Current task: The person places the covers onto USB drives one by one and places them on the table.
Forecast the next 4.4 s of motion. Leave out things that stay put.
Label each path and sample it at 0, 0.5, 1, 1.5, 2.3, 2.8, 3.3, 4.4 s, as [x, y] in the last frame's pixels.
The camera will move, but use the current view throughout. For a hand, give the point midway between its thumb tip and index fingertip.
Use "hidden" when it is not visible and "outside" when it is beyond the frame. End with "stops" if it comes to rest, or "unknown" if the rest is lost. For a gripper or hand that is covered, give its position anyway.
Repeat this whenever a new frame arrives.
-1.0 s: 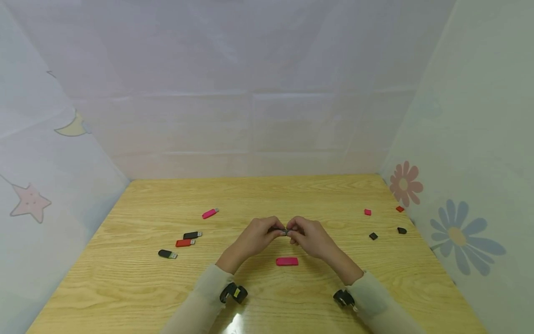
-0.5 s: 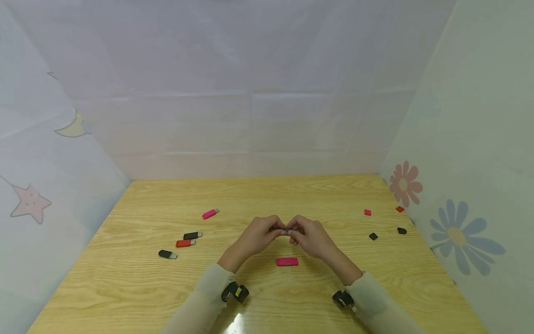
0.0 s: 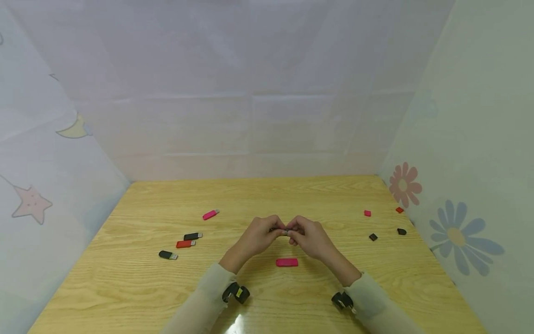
gray USB drive with cap: [283, 231] [283, 231] [284, 231] [283, 231] [284, 237] [284, 242] stops
left hand: [291, 233] [291, 233] [289, 231] [287, 234] [287, 240] [287, 246] [286, 246] [277, 238]
right hand: [293, 234] [292, 233] [292, 234] [294, 234] [296, 240] [296, 245] [296, 246] [308, 235]

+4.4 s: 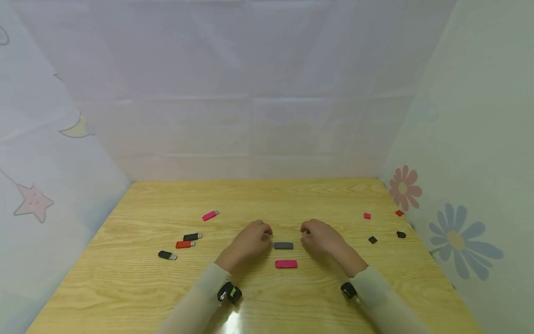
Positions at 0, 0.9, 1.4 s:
left hand: [277, 240] [253, 232] [243, 231]
right hand: [308, 237] [331, 230] [341, 229]

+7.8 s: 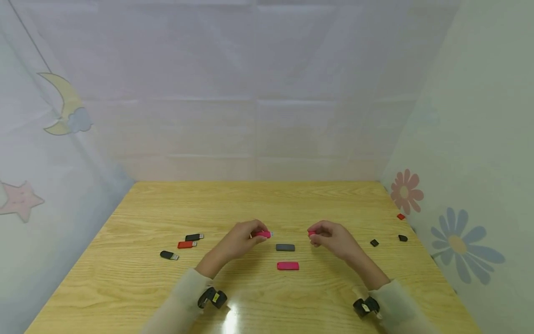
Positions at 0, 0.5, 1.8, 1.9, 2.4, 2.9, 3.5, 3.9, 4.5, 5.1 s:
pink USB drive: [264, 234] [270, 237] [279, 240] [279, 240] [281, 240] [282, 240] [283, 239] [283, 238] [283, 234] [283, 230]
pink USB cap: [311, 233] [305, 236] [296, 240] [295, 240] [294, 238] [293, 238] [293, 238] [293, 238] [292, 234] [293, 229]
left hand: [273, 238] [279, 241] [288, 244] [289, 244] [290, 245] [291, 244] [294, 243] [293, 243] [293, 240] [288, 233]
right hand: [316, 236] [310, 238] [300, 240] [299, 240] [298, 241] [296, 241] [297, 240] [296, 240] [294, 237] [296, 232]

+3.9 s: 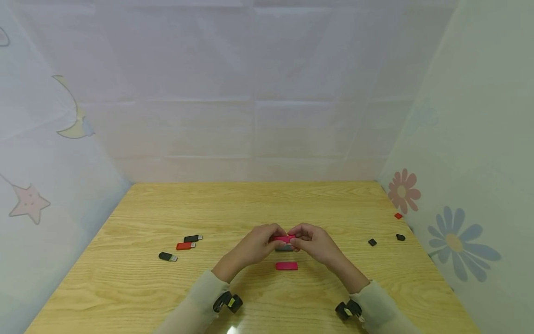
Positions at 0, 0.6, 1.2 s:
left hand: [292, 243] [291, 240] [286, 233]

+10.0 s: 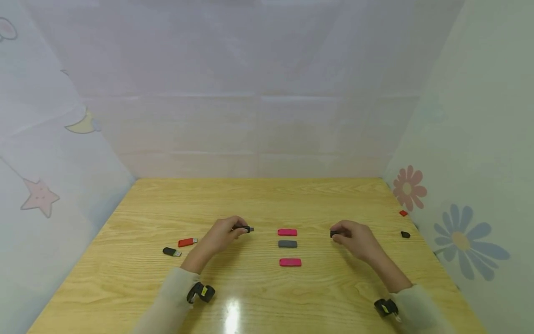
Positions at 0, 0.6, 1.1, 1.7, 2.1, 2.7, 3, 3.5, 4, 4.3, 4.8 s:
black USB drive: [244, 228] [259, 232] [267, 232] [278, 235] [281, 236] [284, 237] [286, 238] [287, 238] [288, 236] stops
black USB cap: [334, 233] [322, 234] [318, 234] [307, 236] [304, 238] [300, 237] [298, 237] [297, 237] [295, 236] stops
left hand: [252, 231] [267, 234] [274, 234] [285, 235] [289, 237] [291, 238] [293, 238] [294, 238] [294, 239] [293, 235] [295, 234]
right hand: [339, 236] [327, 237] [323, 237] [313, 239] [308, 241] [304, 238] [302, 239] [300, 239] [298, 237] stops

